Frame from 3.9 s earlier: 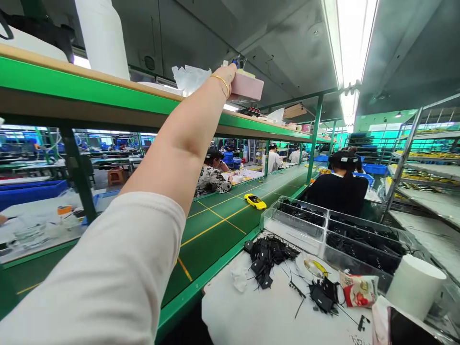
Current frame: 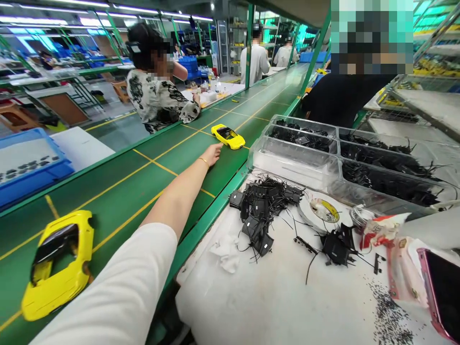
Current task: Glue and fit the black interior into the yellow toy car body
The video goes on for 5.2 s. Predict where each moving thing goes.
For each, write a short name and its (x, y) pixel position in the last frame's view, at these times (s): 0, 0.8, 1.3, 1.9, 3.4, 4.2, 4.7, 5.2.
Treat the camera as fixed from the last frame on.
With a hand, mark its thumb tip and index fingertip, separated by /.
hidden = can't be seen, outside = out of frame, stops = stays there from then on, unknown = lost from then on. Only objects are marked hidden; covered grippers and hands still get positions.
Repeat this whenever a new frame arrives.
yellow toy car body: (228, 136) (211, 157) (185, 229) outside outside outside outside outside
left hand: (221, 142)/(222, 146) (207, 155)/(204, 161) (178, 225)/(156, 237) (306, 319)/(293, 275) (341, 301)/(305, 294) (343, 303)/(306, 296) (338, 306)/(305, 296) (338, 304)/(306, 294)

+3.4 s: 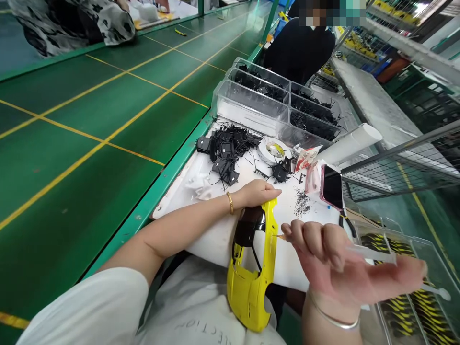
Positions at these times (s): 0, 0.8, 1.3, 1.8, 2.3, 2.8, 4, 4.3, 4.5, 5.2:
yellow toy car body: (254, 261) (254, 260) (253, 258) (257, 258) (260, 256) (266, 247) (262, 249) (261, 253) (262, 251) (263, 249)
glue syringe: (370, 254) (355, 243) (407, 249) (404, 276) stops
metal tweezers: (306, 250) (306, 250) (306, 250) (306, 250) (341, 236) (330, 233) (330, 231) (334, 238) stops
right hand: (427, 256)/(339, 263) (390, 239)/(327, 240) (425, 248)/(387, 235) (330, 260)/(336, 240) (327, 227)/(320, 223) (318, 221)/(314, 222) (320, 219)/(317, 221) (319, 228)/(321, 229) (316, 228)/(319, 229) (313, 226)/(316, 227)

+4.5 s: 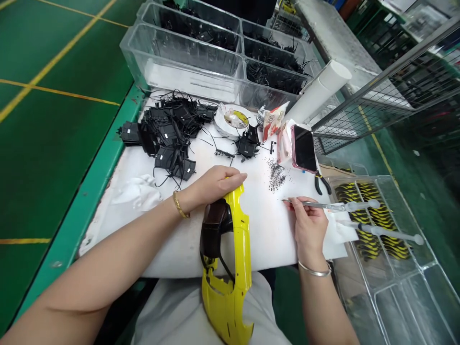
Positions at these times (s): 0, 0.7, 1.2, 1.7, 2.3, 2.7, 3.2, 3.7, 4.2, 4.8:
yellow toy car body: (227, 261) (227, 259) (227, 265) (223, 257) (224, 256) (224, 256) (224, 256) (221, 280) (223, 276) (224, 275)
metal tweezers: (311, 203) (309, 203) (322, 211) (299, 196) (297, 199) (297, 199) (304, 194) (306, 271) (296, 272) (294, 270)
left hand: (247, 176)/(227, 184) (247, 176)/(228, 185) (250, 180)/(255, 180) (255, 166)/(248, 180) (255, 165)/(247, 179) (255, 167)/(247, 180) (252, 168)/(247, 182) (237, 229)/(237, 219) (240, 233)/(239, 221) (240, 230)/(238, 216)
right hand: (293, 198)/(297, 198) (290, 197)/(293, 197) (290, 203)/(295, 201) (261, 187)/(266, 184) (259, 188)/(266, 183) (259, 187)/(265, 182) (266, 183)/(273, 181) (261, 248)/(270, 255) (255, 245)/(261, 250) (255, 243)/(260, 247)

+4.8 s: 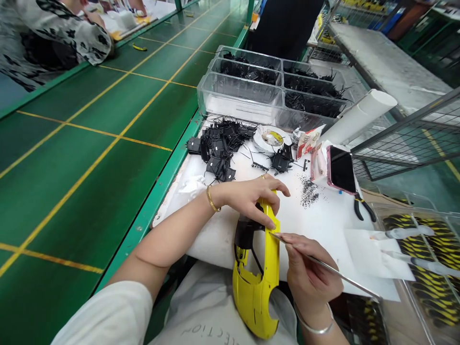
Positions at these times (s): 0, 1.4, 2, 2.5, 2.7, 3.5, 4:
yellow toy car body: (257, 265) (250, 259) (237, 221) (252, 222) (247, 227) (245, 228) (244, 229)
glue syringe: (430, 265) (430, 265) (445, 273) (398, 283) (309, 244) (262, 225) (263, 225)
metal tweezers: (326, 266) (319, 229) (328, 247) stops
left hand: (274, 230)/(271, 220) (280, 207)/(284, 200) (278, 221)/(293, 211) (217, 235)/(231, 198) (228, 248)/(237, 208) (226, 253)/(220, 209) (225, 252)/(219, 213)
right hand: (286, 246)/(293, 246) (318, 238)/(317, 224) (447, 259)/(411, 253) (412, 295)/(403, 284) (358, 241)/(297, 251) (268, 226)/(262, 234) (271, 227)/(263, 235)

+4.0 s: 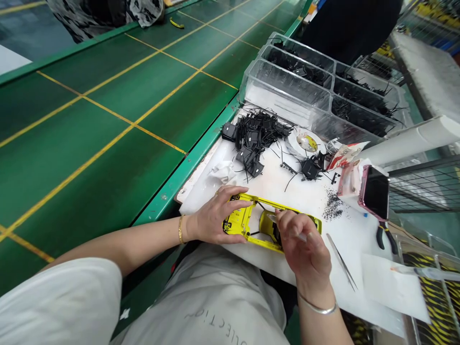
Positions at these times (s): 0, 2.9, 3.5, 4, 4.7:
glue syringe: (298, 228) hidden (422, 293) stops
black interior panel with thin struts: hidden (256, 143) (292, 234) (295, 251) (275, 225)
left hand: (247, 242)/(253, 204) (252, 138)/(253, 125) (279, 236)/(294, 219) (277, 263)/(289, 255) (269, 229)/(263, 229)
right hand: (310, 232)/(296, 237) (368, 286)/(377, 281) (288, 236)/(290, 214) (293, 264)/(291, 227) (304, 241)/(320, 231)

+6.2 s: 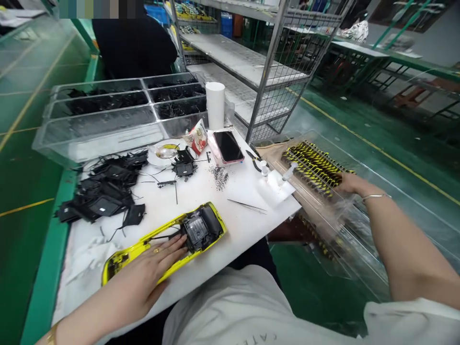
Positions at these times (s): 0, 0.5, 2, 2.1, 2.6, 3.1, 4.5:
yellow toy car body: (167, 244) (165, 242) (159, 253) (157, 253) (163, 249) (170, 247) (179, 253)
black interior panel with thin struts: (178, 239) (176, 237) hidden hidden hidden hidden (174, 247)
black and yellow dashboard piece: hidden (357, 176) (120, 279) (118, 281) (120, 284) (106, 305) (189, 293)
left hand: (166, 273)/(189, 250) (177, 286)/(192, 249) (99, 271)/(110, 286) (98, 273)/(111, 285) (103, 275)/(127, 264) (109, 285)/(114, 287) (167, 289)/(177, 294)
right hand: (329, 169)/(336, 173) (344, 179)/(355, 166) (139, 273)/(98, 270) (138, 275)/(92, 273) (140, 282)/(97, 283) (138, 301)/(101, 295) (196, 271)/(196, 275)

